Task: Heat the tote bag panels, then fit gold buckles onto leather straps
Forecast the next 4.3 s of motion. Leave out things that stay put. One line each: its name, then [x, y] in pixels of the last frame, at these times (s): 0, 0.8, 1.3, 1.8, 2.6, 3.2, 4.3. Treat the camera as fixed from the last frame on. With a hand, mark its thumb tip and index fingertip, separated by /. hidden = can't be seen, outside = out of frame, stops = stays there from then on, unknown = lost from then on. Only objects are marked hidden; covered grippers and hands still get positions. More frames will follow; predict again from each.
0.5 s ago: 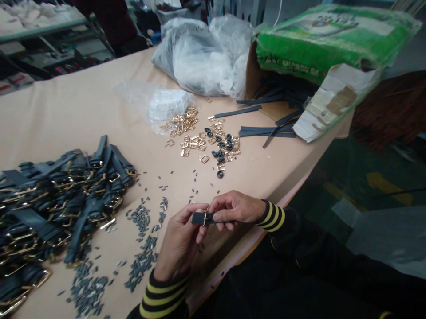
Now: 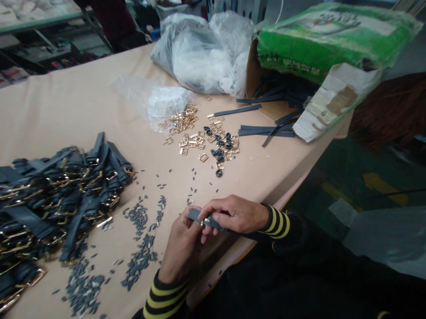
dark leather strap with keeper loop: [207, 221] [205, 213] [203, 212] [206, 211] [215, 215] [213, 212] [213, 189]
gold buckle: [202, 222] [205, 216] [208, 213] [211, 208] [206, 215] [199, 211] [189, 210]
left hand: [207, 216]/[205, 220] [200, 215]/[201, 216] [202, 212]/[198, 214] [202, 217]/[206, 207] [210, 220]/[208, 224] [208, 212]/[208, 213] [201, 206]/[203, 210]
right hand: [213, 220]/[199, 223] [211, 215]/[211, 216] [209, 216]/[210, 209] [208, 215]/[216, 206] [217, 217]/[221, 219] [216, 213]/[222, 217] [214, 200]/[213, 200]

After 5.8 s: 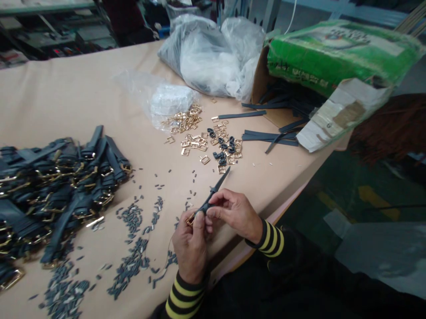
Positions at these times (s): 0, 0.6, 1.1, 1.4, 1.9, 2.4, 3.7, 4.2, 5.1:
dark leather strap with keeper loop: [212, 192] [211, 190] [213, 188] [216, 191] [220, 192] [218, 191] [224, 190] [221, 203] [224, 218]
gold buckle: [191, 220] [189, 214] [194, 214] [196, 217] [198, 215] [197, 216] hidden [201, 221] [207, 225]
left hand: [202, 215]/[204, 216] [201, 209]/[202, 214] [205, 207]/[207, 213] [207, 212]/[210, 219] [210, 212]/[211, 215] [207, 212]/[209, 215] [207, 212]/[213, 217] [215, 217]/[215, 217] [222, 219]/[218, 228]
right hand: [206, 214]/[211, 207] [210, 210]/[205, 204] [213, 209]/[207, 203] [216, 210]/[215, 206] [215, 217]/[215, 211] [214, 213]/[213, 210] [213, 213]/[214, 210] [217, 202]/[218, 206] [229, 220]/[240, 224]

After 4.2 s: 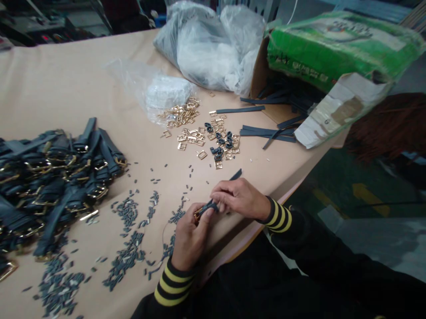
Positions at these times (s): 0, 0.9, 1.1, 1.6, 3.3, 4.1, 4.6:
dark leather strap with keeper loop: [217, 198] [220, 212] [219, 208] [220, 211] outside outside hidden
plain dark leather strap: [272, 137] [272, 137] [272, 137] [272, 137] [209, 180] [203, 203] [205, 184]
left hand: [211, 211]/[211, 211] [217, 213]/[214, 221] [216, 212]/[216, 211] [214, 213]/[215, 214] [89, 171]/[91, 174] [186, 193]/[183, 194] [181, 201]/[178, 205]
right hand: [213, 196]/[214, 200] [225, 214]/[236, 218] [222, 211]/[233, 215] [225, 215]/[231, 219] [219, 182]/[205, 177] [213, 211]/[207, 207] [232, 170]/[236, 173]

